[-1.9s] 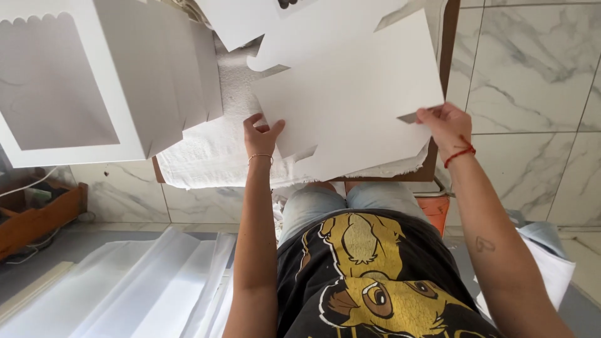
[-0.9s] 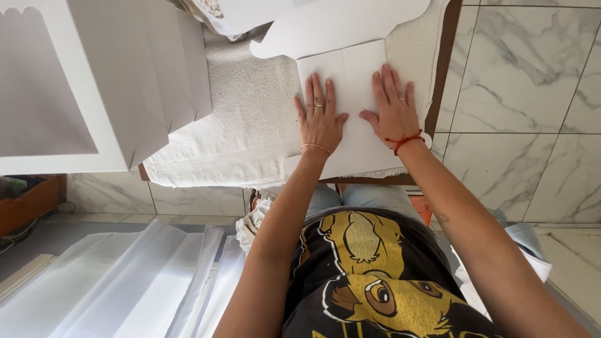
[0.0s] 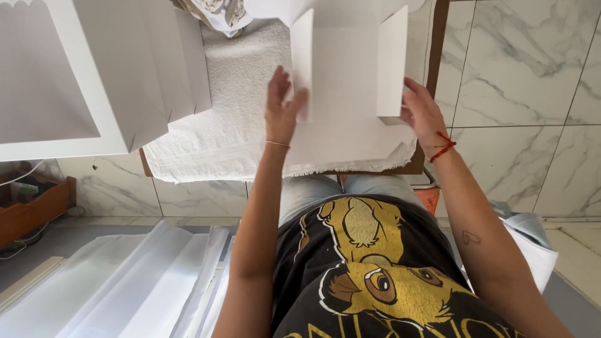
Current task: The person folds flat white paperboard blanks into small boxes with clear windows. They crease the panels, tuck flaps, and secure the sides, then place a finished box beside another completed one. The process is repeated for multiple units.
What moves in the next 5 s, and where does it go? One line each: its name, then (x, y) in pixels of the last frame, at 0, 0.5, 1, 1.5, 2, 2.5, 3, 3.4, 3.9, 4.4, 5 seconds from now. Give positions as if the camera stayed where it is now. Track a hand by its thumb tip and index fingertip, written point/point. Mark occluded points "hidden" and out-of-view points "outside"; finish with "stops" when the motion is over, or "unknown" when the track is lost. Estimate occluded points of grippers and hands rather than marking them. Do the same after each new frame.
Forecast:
white paperboard window box: (347, 47) (342, 75) (337, 70) (337, 72) (337, 69) (336, 38) (319, 79) (324, 101) (328, 94) (333, 98) (340, 130)
left hand: (306, 90)/(280, 65) (286, 145)/(267, 129) (334, 169)/(330, 143) (329, 162)/(329, 139) (327, 162)/(341, 151) (322, 91)/(309, 81) (320, 149)/(320, 145) (310, 132)/(295, 122) (314, 119)/(282, 92) (306, 107)/(292, 99) (306, 144)/(291, 155)
right hand: (406, 89)/(405, 80) (390, 140)/(400, 134) (354, 170)/(368, 133) (358, 176)/(356, 138) (368, 158)/(361, 139) (364, 101)/(386, 85) (388, 142)/(390, 142) (377, 92)/(390, 71) (354, 119)/(363, 91) (376, 88)/(381, 81) (408, 83)/(431, 72)

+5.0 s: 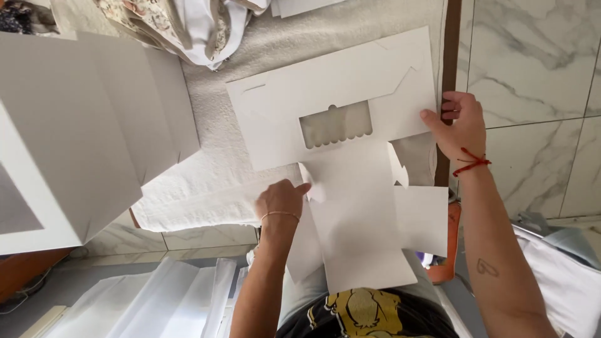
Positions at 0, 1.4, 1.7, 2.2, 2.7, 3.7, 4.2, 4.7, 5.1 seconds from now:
white paperboard window box: (347, 169) (329, 165) (328, 166) (335, 162) (347, 152) (345, 153) (360, 116) (344, 96) (349, 100)
left hand: (310, 187)/(294, 199) (263, 126)/(233, 112) (264, 147)/(235, 127) (333, 111)/(302, 88) (278, 61)/(265, 71) (287, 39)/(265, 35) outside (386, 128)/(403, 129) (468, 155)/(448, 142)
right hand: (423, 113)/(448, 97) (339, 129)/(351, 89) (345, 139)/(351, 89) (357, 112)/(354, 88) (403, 33)/(422, 15) (388, 23)/(385, 8) (410, 42)/outside (396, 172)/(426, 152) (413, 205)/(416, 187)

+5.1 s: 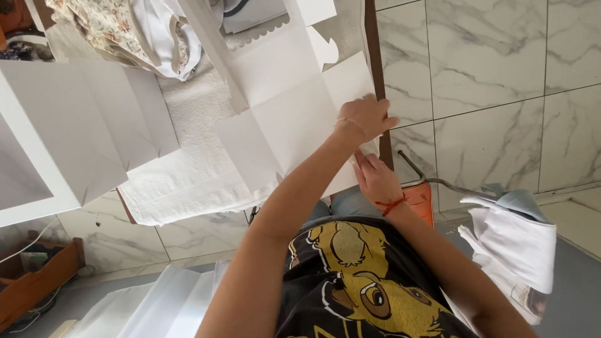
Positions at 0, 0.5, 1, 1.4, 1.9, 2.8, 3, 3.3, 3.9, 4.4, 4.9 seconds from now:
white paperboard window box: (286, 84) (289, 93) (285, 96) (272, 104) (282, 109) (296, 114) (303, 115) (304, 110) (311, 99) stops
left hand: (394, 121)/(381, 113) (349, 131)/(340, 113) (344, 133)/(342, 120) (228, 182)/(250, 147) (251, 153)/(255, 151) (287, 145)/(275, 149) (286, 143)/(279, 149) (292, 144)/(283, 149) (298, 138)/(294, 142) (287, 143)/(283, 155) (273, 123)/(283, 133)
right hand: (354, 166)/(356, 152) (357, 149)/(355, 138) (350, 133)/(355, 143) (264, 180)/(274, 160) (282, 200)/(273, 191) (283, 188)/(280, 187) (279, 183)/(275, 184) (281, 179)/(275, 180) (295, 172)/(290, 172) (302, 160)/(293, 152) (294, 173)/(298, 170)

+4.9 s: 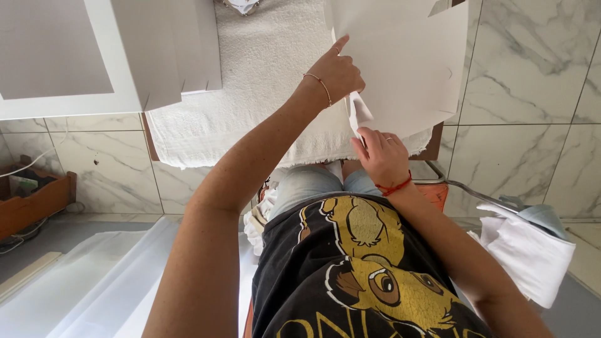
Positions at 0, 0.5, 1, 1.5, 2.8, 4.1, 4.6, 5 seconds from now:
white paperboard window box: (398, 56) (398, 53) (394, 54) (397, 57) (360, 46) (358, 75) (371, 110) (364, 88)
left hand: (335, 80)/(343, 94) (339, 97)/(357, 99) (346, 91)/(354, 95) (357, 85)/(366, 88) (369, 91)/(378, 86) (381, 89)/(377, 91) (377, 115)/(369, 107) (328, 122)/(339, 114)
right hand: (353, 136)/(361, 133) (354, 114)/(352, 108) (355, 146)/(360, 151) (358, 146)/(367, 154) (446, 57)/(437, 49) (385, 88)/(400, 98) (408, 112)/(427, 110) (405, 139)/(427, 152)

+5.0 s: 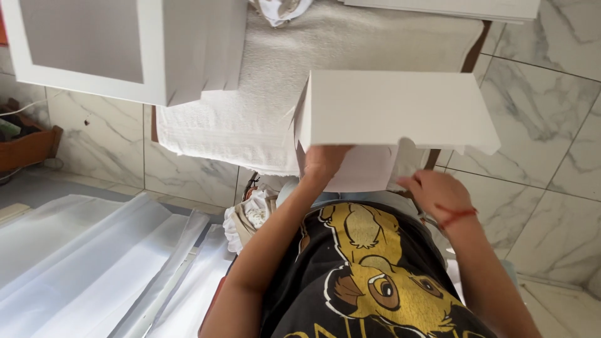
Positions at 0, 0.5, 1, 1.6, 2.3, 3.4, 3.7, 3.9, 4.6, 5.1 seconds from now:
white paperboard window box: (371, 127) (356, 101) (356, 102) (344, 129) (322, 127) (343, 131) (361, 130) (363, 124) (352, 113) (352, 103)
left hand: (331, 148)/(342, 143) (285, 137)/(294, 125) (298, 139)/(307, 133) (278, 136)/(256, 135) (288, 105)/(290, 122) (289, 99)/(273, 93) (407, 188)/(394, 170) (439, 187)/(410, 120) (404, 111)/(417, 107) (405, 110)/(388, 125)
right hand: (397, 181)/(414, 196) (302, 96)/(293, 92) (300, 110)/(305, 116) (310, 150)/(304, 154) (354, 15)/(327, 36) (383, 177)/(429, 79) (434, 151)/(448, 127) (439, 142)/(447, 116) (456, 78)/(443, 70) (423, 94)/(421, 80)

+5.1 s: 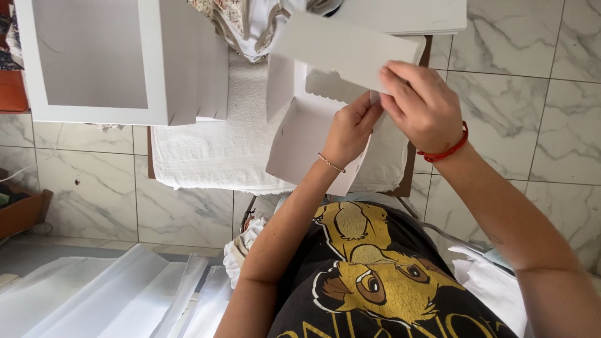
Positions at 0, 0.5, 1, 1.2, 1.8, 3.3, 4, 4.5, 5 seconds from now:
white paperboard window box: (333, 99) (346, 106) (356, 114) (355, 113) (362, 136) (341, 136) (340, 133) (342, 134) (197, 59)
left hand: (379, 105)/(367, 120) (351, 105)/(348, 115) (364, 145)/(352, 119) (347, 159)/(350, 157) (316, 169)/(337, 117) (285, 169)/(306, 157) (336, 144)/(329, 118) (340, 119)/(320, 92) (81, 163)/(56, 129)
right hand: (388, 80)/(384, 70) (404, 103)/(394, 89) (405, 110)/(402, 45) (402, 112)/(404, 41) (390, 162)/(413, 103) (366, 184)/(368, 171) (358, 147)/(359, 127) (353, 120)/(369, 93) (283, 131)/(300, 56)

